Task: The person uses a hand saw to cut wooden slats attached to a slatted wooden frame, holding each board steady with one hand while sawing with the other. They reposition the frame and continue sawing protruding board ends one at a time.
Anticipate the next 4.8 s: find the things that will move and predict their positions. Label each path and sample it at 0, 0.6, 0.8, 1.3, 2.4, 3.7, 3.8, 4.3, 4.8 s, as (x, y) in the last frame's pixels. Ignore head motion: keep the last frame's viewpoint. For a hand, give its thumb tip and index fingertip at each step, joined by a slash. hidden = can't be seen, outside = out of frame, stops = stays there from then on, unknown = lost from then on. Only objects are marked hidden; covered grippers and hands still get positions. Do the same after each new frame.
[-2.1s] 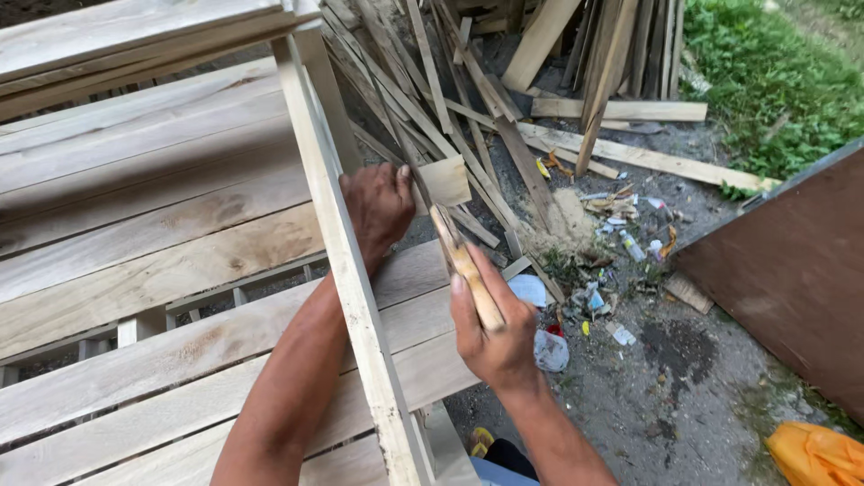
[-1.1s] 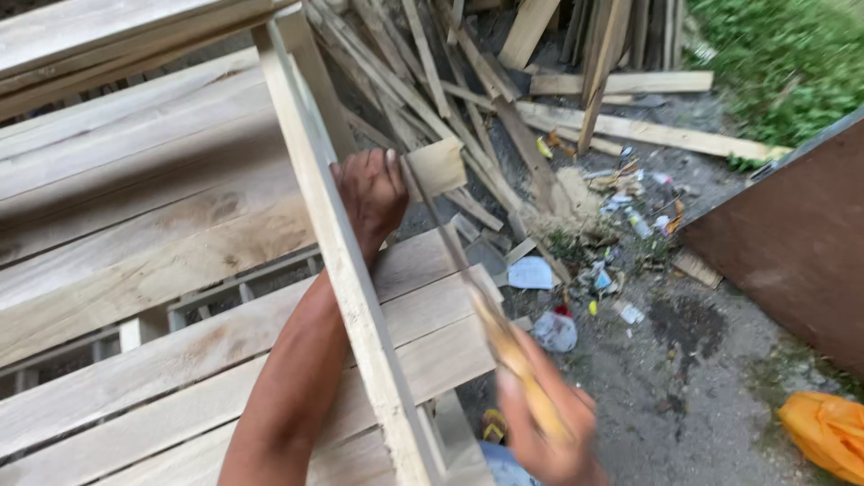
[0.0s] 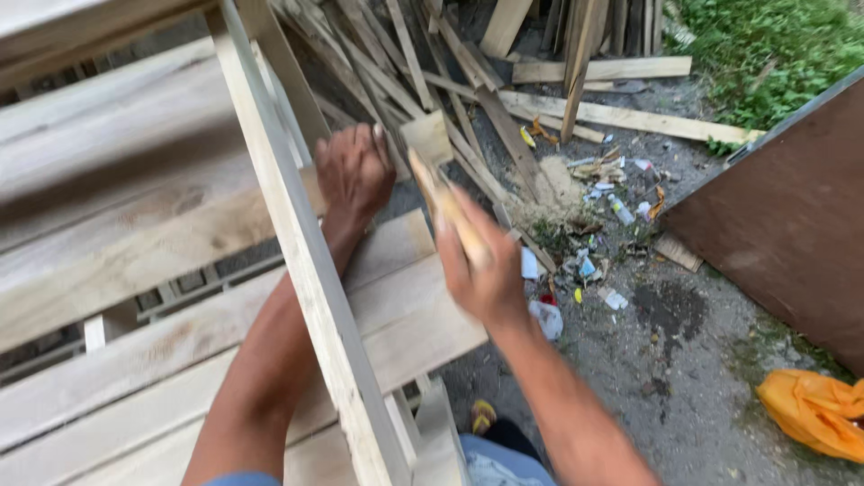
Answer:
hand saw with wooden handle: (416, 162) (476, 282) (427, 202) (417, 174) (435, 180) (428, 170) (457, 227) (493, 277) (510, 298)
left hand: (381, 127)/(376, 143) (384, 139)/(378, 155) (374, 128)/(370, 150) (377, 126)/(373, 143) (395, 170)/(383, 149) (395, 178)/(385, 144) (397, 177)/(387, 141) (402, 179)/(389, 139) (397, 166)/(386, 142)
right hand: (454, 244)/(459, 205) (515, 353)/(520, 309) (468, 281)/(470, 248) (451, 238)/(454, 204) (472, 250)/(476, 213) (466, 239)/(472, 209) (491, 293)/(499, 255) (534, 347)/(539, 307) (545, 349)/(544, 303)

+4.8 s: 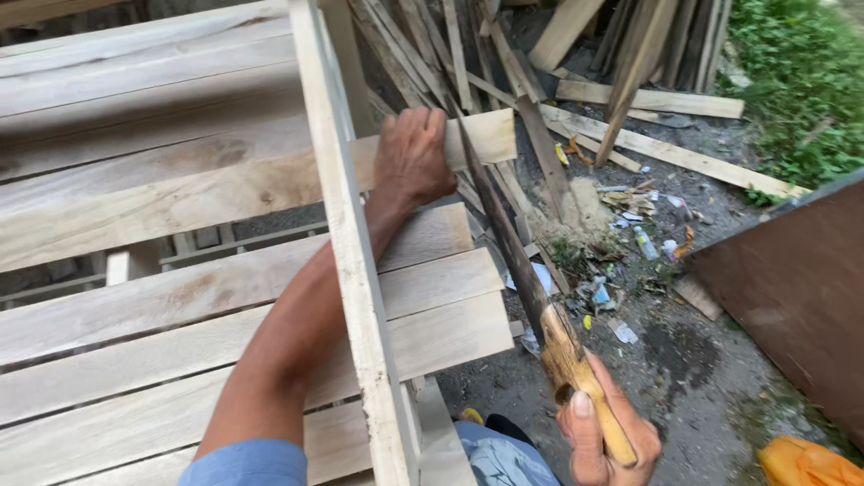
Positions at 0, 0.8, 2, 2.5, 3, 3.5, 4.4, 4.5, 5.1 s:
hand saw with wooden handle: (543, 311) (503, 206) (529, 261) (524, 254) (533, 278) (432, 252) (411, 242) (409, 243) (420, 229)
yellowish wooden slat: (229, 193) (231, 196) (97, 264) (77, 271) (88, 273) (126, 245) (85, 260) stops
greyish wooden slat: (223, 283) (223, 283) (223, 283) (223, 283) (223, 283) (223, 283) (191, 282) (182, 279) (184, 253)
left hand: (442, 157)/(437, 131) (449, 167)/(437, 134) (336, 213)/(303, 171) (379, 199)/(351, 158) (356, 215)/(329, 162) (304, 221)/(276, 172) (356, 253)/(323, 233) (348, 250)/(314, 249) (343, 259)/(299, 216)
right hand: (572, 370)/(578, 322) (540, 289)/(540, 258) (560, 325)/(567, 290) (559, 323)/(566, 287) (568, 353)/(575, 309) (450, 322)/(463, 278) (431, 303)/(440, 255) (431, 302)/(437, 255) (435, 285)/(443, 239)

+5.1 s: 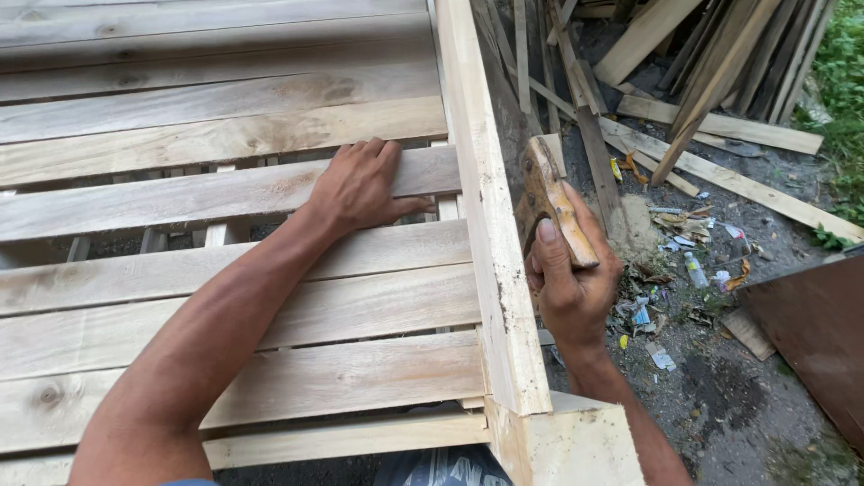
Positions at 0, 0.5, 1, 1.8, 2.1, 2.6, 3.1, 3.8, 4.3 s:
hand saw with wooden handle: (537, 169) (530, 166) (526, 182) (522, 200) (519, 200) (522, 198) (525, 177) (510, 163) (537, 162)
greyish wooden slat: (270, 189) (263, 186) (272, 193) (276, 191) (272, 192) (258, 191) (243, 195) (202, 227) (175, 218)
left hand: (427, 210)/(388, 165) (385, 201)/(388, 160) (415, 204)/(393, 161) (443, 147)/(434, 163) (441, 145)/(437, 161) (445, 141)/(430, 166) (442, 144)/(418, 146) (403, 154)/(377, 152) (412, 144)/(384, 142)
right hand: (548, 226)/(555, 186) (541, 228)/(553, 186) (537, 240)/(546, 199) (527, 263)/(538, 216) (526, 263)/(537, 215) (528, 259)/(539, 212) (523, 247)/(548, 195) (531, 244)/(545, 175) (541, 247)/(558, 187)

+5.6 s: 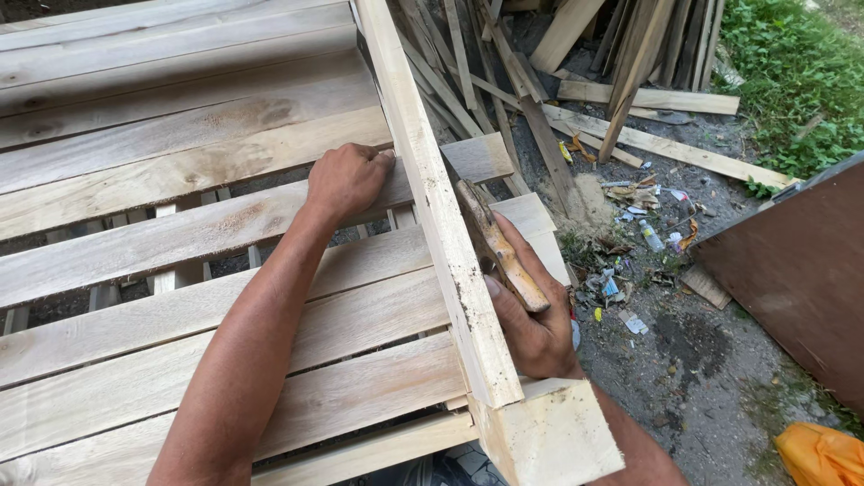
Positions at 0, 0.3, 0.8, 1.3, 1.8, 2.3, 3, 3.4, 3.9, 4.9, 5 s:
hand saw with wooden handle: (473, 209) (472, 209) (496, 188) (518, 196) (500, 217) (504, 231) (496, 214) (503, 208) (569, 186) (577, 189) (590, 195)
greyish wooden slat: (243, 220) (245, 221) (247, 215) (245, 209) (245, 213) (247, 214) (255, 212) (265, 207) (290, 205) (317, 191) (318, 192)
left hand: (390, 154)/(382, 165) (389, 157)/(381, 169) (388, 152)/(380, 162) (414, 153)/(403, 156) (417, 154)/(400, 163) (420, 158)/(403, 170) (415, 157)/(400, 150) (395, 208)/(365, 155) (473, 163)/(445, 150) (484, 123)/(476, 142) (500, 129)/(494, 138)
right hand: (488, 285)/(494, 219) (489, 282)/(494, 218) (554, 256)/(533, 203) (561, 278)/(556, 223) (548, 293)/(540, 240) (560, 304)/(551, 248) (538, 283)/(528, 232) (541, 281)/(531, 229) (601, 270)/(597, 216) (617, 292)/(616, 238) (628, 298)/(629, 242)

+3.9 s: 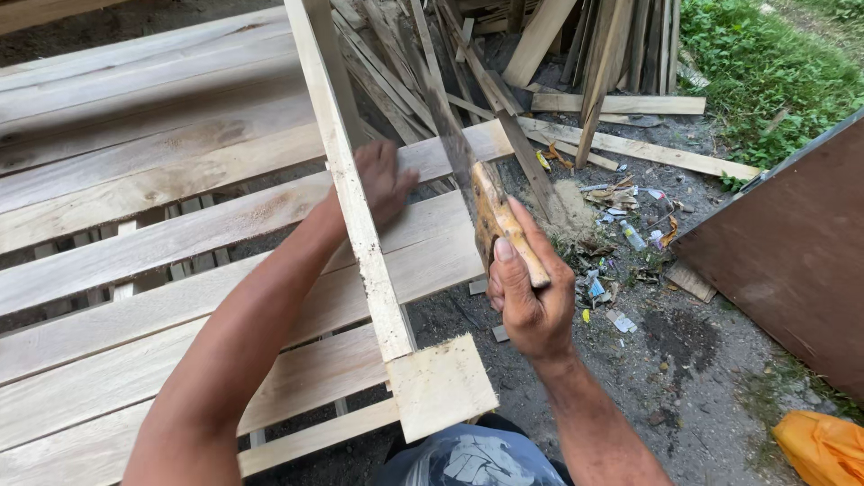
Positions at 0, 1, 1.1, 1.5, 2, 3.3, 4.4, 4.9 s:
hand saw with wooden handle: (475, 175) (487, 179) (498, 184) (502, 193) (504, 203) (509, 234) (523, 239) (486, 145)
greyish wooden slat: (243, 216) (269, 202) (267, 202) (281, 202) (289, 203) (280, 209) (274, 208) (274, 202)
left hand: (413, 167)/(390, 159) (422, 131)/(418, 149) (435, 135)/(432, 144) (449, 129)/(438, 142) (453, 129)/(438, 144) (448, 132)/(438, 144) (446, 136)/(436, 145) (448, 156)/(435, 127)
right hand: (506, 248)/(507, 203) (528, 269)/(527, 221) (537, 274)/(538, 224) (537, 283)/(541, 234) (541, 294)/(545, 243) (548, 318)/(554, 269) (554, 297)/(554, 250) (497, 216)/(513, 174)

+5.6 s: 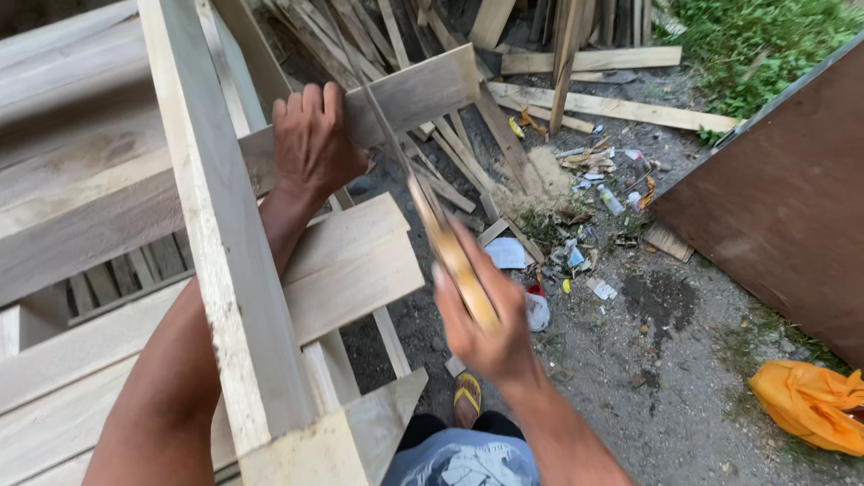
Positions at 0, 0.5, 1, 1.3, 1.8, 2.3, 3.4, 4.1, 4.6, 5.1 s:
hand saw with wooden handle: (416, 186) (415, 177) (455, 249) (380, 113) (411, 175) (461, 270) (403, 151) (480, 296) (473, 312) (488, 191)
greyish wooden slat: (162, 204) (159, 206) (153, 210) (153, 207) (155, 209) (160, 206) (175, 201) (180, 199) (163, 205) (153, 235)
left hand: (346, 135)/(333, 112) (342, 136)/(335, 109) (348, 142)/(334, 117) (350, 143)/(336, 111) (360, 149)/(334, 112) (348, 144)/(337, 112) (357, 143)/(336, 109) (352, 140)/(338, 109) (355, 146)/(337, 112) (381, 197)/(337, 136)
right hand: (457, 292)/(466, 248) (454, 262)/(460, 212) (482, 309)/(487, 260) (426, 214)/(431, 164) (448, 258)/(452, 210) (467, 293)/(473, 247) (452, 258)/(455, 224) (508, 366)/(518, 318) (486, 346)/(488, 310) (509, 266)/(514, 229)

